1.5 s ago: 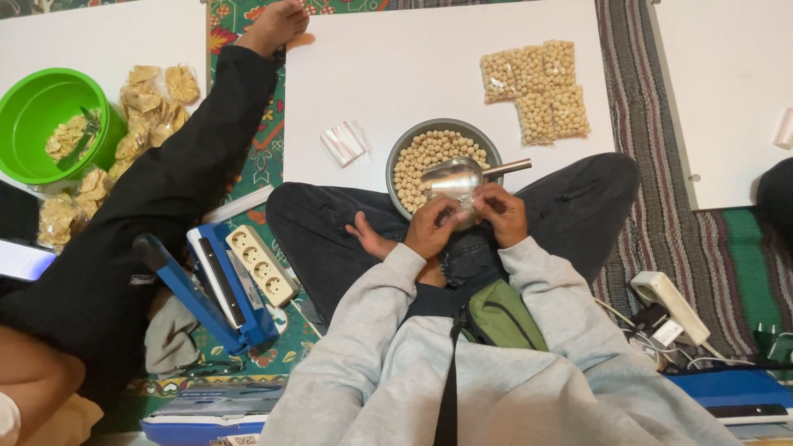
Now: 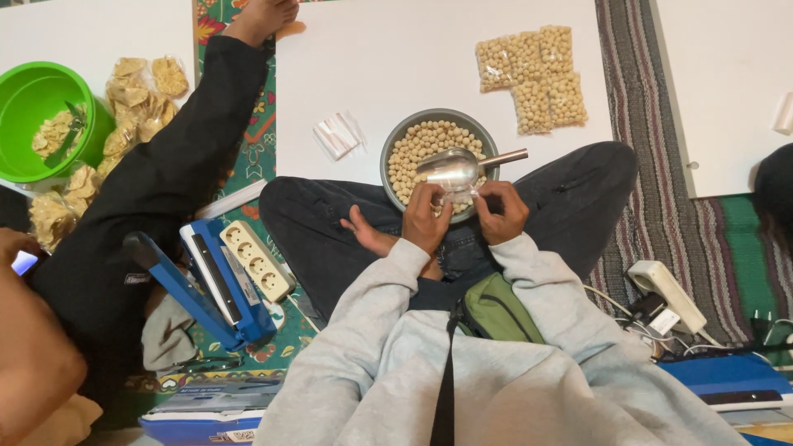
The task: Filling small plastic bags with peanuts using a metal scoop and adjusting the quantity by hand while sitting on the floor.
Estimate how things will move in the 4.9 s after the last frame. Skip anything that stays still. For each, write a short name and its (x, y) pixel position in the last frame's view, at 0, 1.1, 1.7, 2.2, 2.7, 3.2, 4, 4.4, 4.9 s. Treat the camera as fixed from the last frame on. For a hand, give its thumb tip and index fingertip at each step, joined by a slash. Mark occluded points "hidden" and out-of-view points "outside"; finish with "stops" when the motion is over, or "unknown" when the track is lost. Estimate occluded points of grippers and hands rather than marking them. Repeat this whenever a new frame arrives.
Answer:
small clear plastic bag: (460, 195) (471, 202) (473, 196) (471, 195) (478, 193) (464, 201) (481, 196) (458, 189) (461, 201)
left hand: (450, 197)/(444, 193) (458, 208)/(458, 203) (469, 209)/(459, 204) (460, 195)/(450, 197) (466, 200)/(453, 193) (459, 196)/(454, 196) (476, 209)/(471, 202) (443, 191)/(442, 183) (440, 199)/(441, 189)
right hand: (474, 190)/(480, 193) (485, 195)/(480, 190) (482, 192)/(486, 190) (485, 194)/(496, 204) (496, 184)/(498, 188) (470, 192)/(475, 193) (491, 182)/(498, 181) (465, 200)/(472, 197) (484, 192)/(480, 202)

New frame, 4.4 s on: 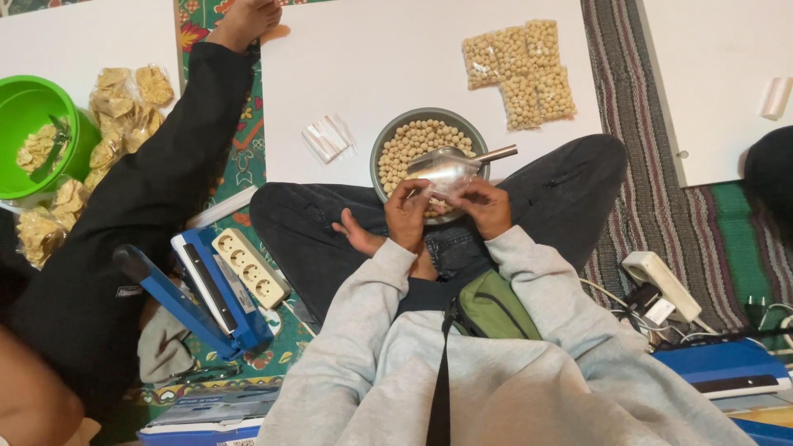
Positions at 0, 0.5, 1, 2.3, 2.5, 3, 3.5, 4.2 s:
left hand: (429, 190)/(428, 183) (426, 199)/(427, 189) (453, 207)/(450, 194) (446, 199)/(442, 193) (449, 202)/(443, 202) (441, 190)/(432, 201) (445, 195)/(436, 189) (436, 194)/(428, 178)
right hand: (451, 199)/(458, 196) (469, 190)/(465, 200) (467, 189)/(470, 181) (464, 188)/(468, 190) (462, 187)/(475, 197) (456, 192)/(468, 203) (466, 190)/(470, 194) (461, 196)/(466, 182)

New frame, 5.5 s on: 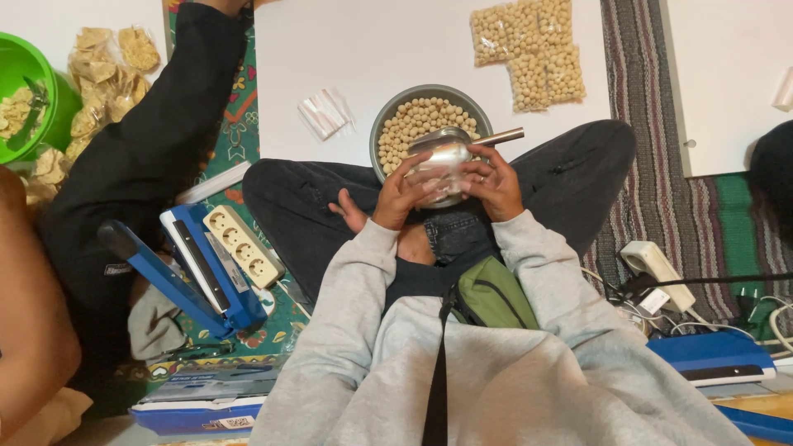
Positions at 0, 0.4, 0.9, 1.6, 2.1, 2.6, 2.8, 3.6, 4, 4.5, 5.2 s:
small clear plastic bag: (444, 177) (411, 178) (413, 174) (402, 173) (403, 172) (417, 175) (417, 173) (411, 175) stops
metal scoop: (452, 149) (452, 149) (451, 150) (454, 140) (463, 132) (469, 141) (470, 143) (467, 149) (465, 156) stops
left hand: (434, 186)/(428, 156) (415, 171)/(405, 166) (406, 173)/(403, 163) (397, 169)/(392, 161) (395, 169)/(392, 161) (408, 172)/(402, 163) (409, 172)/(403, 163) (417, 176)/(408, 160) (415, 174)/(409, 158) (421, 180)/(413, 163) (427, 187)/(415, 160)
right hand: (462, 185)/(472, 146) (514, 148)/(528, 141) (493, 133)/(503, 129) (486, 137)/(489, 135) (511, 130)/(505, 128) (530, 130)/(519, 131) (531, 131)/(521, 130) (528, 142)/(523, 135) (525, 144)/(520, 137) stops

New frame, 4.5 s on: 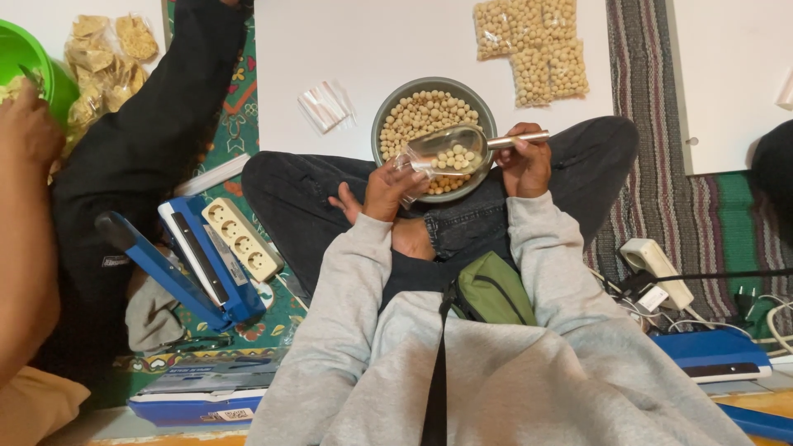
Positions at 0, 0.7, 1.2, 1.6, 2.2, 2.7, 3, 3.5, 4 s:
right hand: (522, 140)/(516, 131) (524, 145)/(521, 135) (530, 143)/(527, 133) (531, 142)/(527, 133) (528, 144)/(525, 134) (533, 146)/(530, 136) stops

